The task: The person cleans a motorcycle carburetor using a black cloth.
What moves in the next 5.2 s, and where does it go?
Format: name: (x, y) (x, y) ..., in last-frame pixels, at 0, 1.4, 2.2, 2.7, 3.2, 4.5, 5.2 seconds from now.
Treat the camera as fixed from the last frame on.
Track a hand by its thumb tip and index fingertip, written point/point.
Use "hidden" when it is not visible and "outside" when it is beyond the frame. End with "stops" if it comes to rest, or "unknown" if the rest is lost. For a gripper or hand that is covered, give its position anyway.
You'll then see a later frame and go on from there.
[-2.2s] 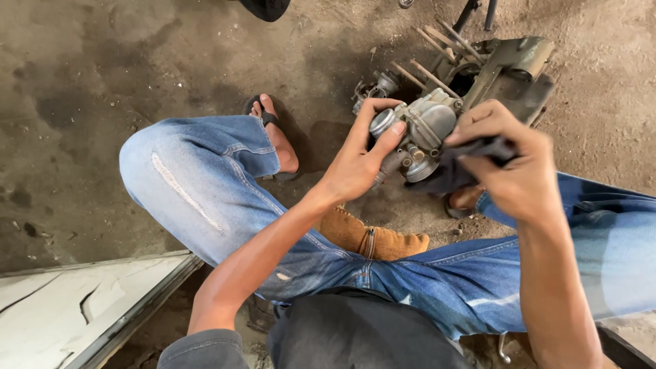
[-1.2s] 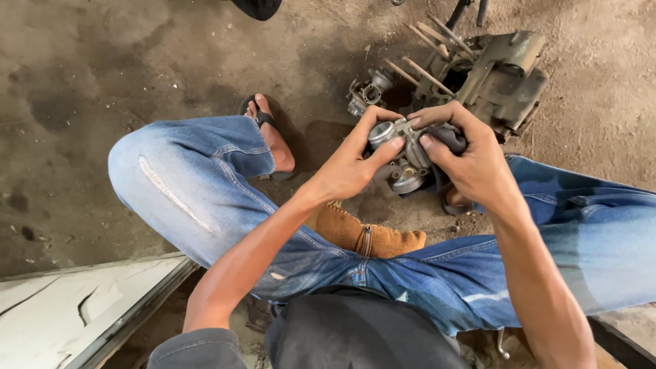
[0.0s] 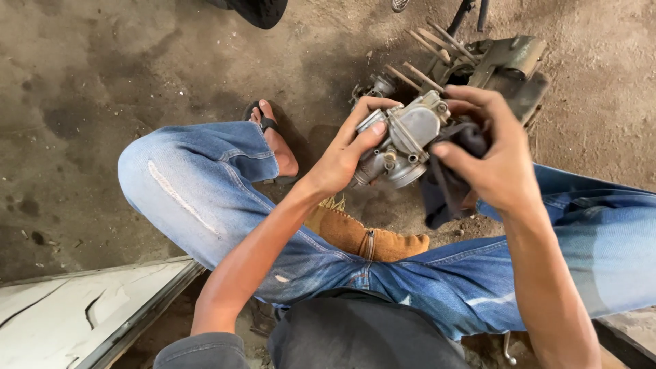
silver motorcycle carburetor: (403, 138) (398, 154) (401, 157) (407, 171) (402, 163) (385, 160) (381, 166)
black cloth: (453, 169) (444, 164) (446, 168) (476, 126) (495, 115) (432, 148) (434, 163)
left hand: (381, 124)/(397, 109) (382, 132)/(399, 134) (385, 130)/(404, 128) (389, 147)/(393, 158) (383, 142)/(388, 153) (375, 134)/(375, 145) (377, 135)/(385, 151)
right hand: (436, 147)/(452, 93) (452, 140)/(433, 111) (454, 143)/(429, 119) (479, 101)/(475, 100) (508, 97)/(534, 105) (441, 126)/(442, 135) (421, 155)/(424, 135)

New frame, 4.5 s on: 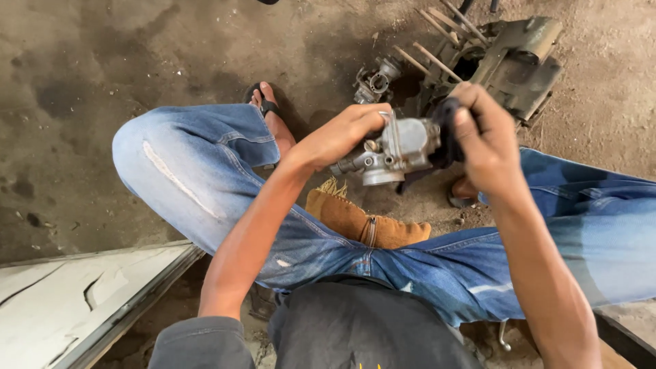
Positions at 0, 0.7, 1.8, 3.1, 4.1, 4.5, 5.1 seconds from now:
silver motorcycle carburetor: (394, 148) (389, 154) (387, 106) (399, 115) (387, 98) (389, 93) (377, 95)
black cloth: (443, 135) (445, 151) (425, 120) (429, 144) (416, 112) (420, 138) (499, 88)
left hand: (384, 121)/(383, 133) (386, 122)/(393, 139) (358, 91)/(395, 112) (371, 99)/(399, 106) (369, 114)/(376, 104) (369, 110)/(368, 97) (357, 107)/(355, 98)
right hand: (453, 113)/(453, 122) (431, 142)/(436, 121) (431, 126)/(428, 110) (435, 133)/(430, 118) (414, 127)/(411, 95) (421, 119)/(433, 66) (481, 95)/(497, 83)

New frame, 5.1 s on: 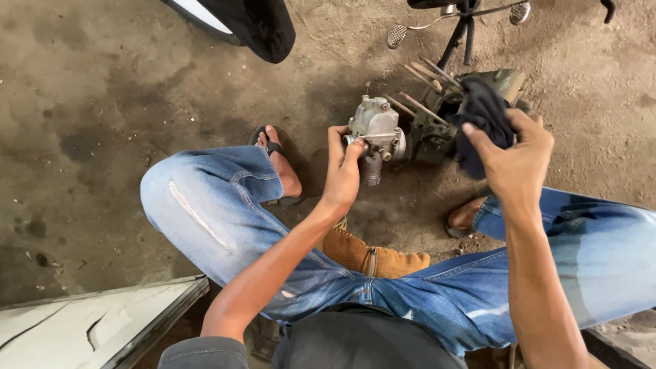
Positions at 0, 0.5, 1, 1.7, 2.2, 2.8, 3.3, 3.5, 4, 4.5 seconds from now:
silver motorcycle carburetor: (376, 131) (387, 137) (394, 160) (404, 182) (406, 184) (397, 185) (394, 182) (415, 180) (398, 150) (385, 143)
black cloth: (482, 125) (489, 117) (406, 136) (409, 153) (424, 157) (424, 160) (427, 158) (438, 135) (429, 138) (451, 144)
left hand: (358, 142)/(356, 134) (372, 145)/(366, 137) (401, 170)/(385, 150) (397, 163)/(401, 147) (394, 160)/(403, 154) (380, 158)/(392, 155) (372, 154)/(386, 146) (396, 161)/(405, 156) (372, 149)/(381, 146) (357, 135)/(388, 142)
right hand: (467, 131)/(480, 121) (510, 121)/(494, 102) (418, 148)/(422, 118) (426, 144)/(418, 143) (417, 159)/(424, 157) (433, 149)/(415, 145) (431, 156)/(419, 134) (451, 124)/(430, 132) (441, 145)/(434, 110) (457, 147)/(455, 150)

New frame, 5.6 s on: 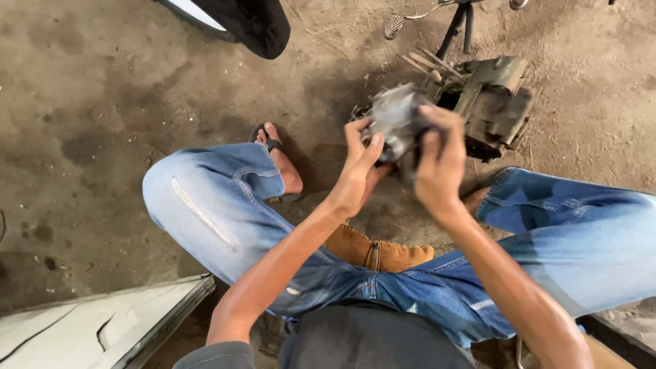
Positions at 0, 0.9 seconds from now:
silver motorcycle carburetor: (394, 123) (367, 135)
black cloth: (424, 133) (385, 129)
left hand: (376, 136)/(377, 122) (364, 117)/(363, 121)
right hand: (421, 132)/(416, 111) (398, 142)/(382, 127)

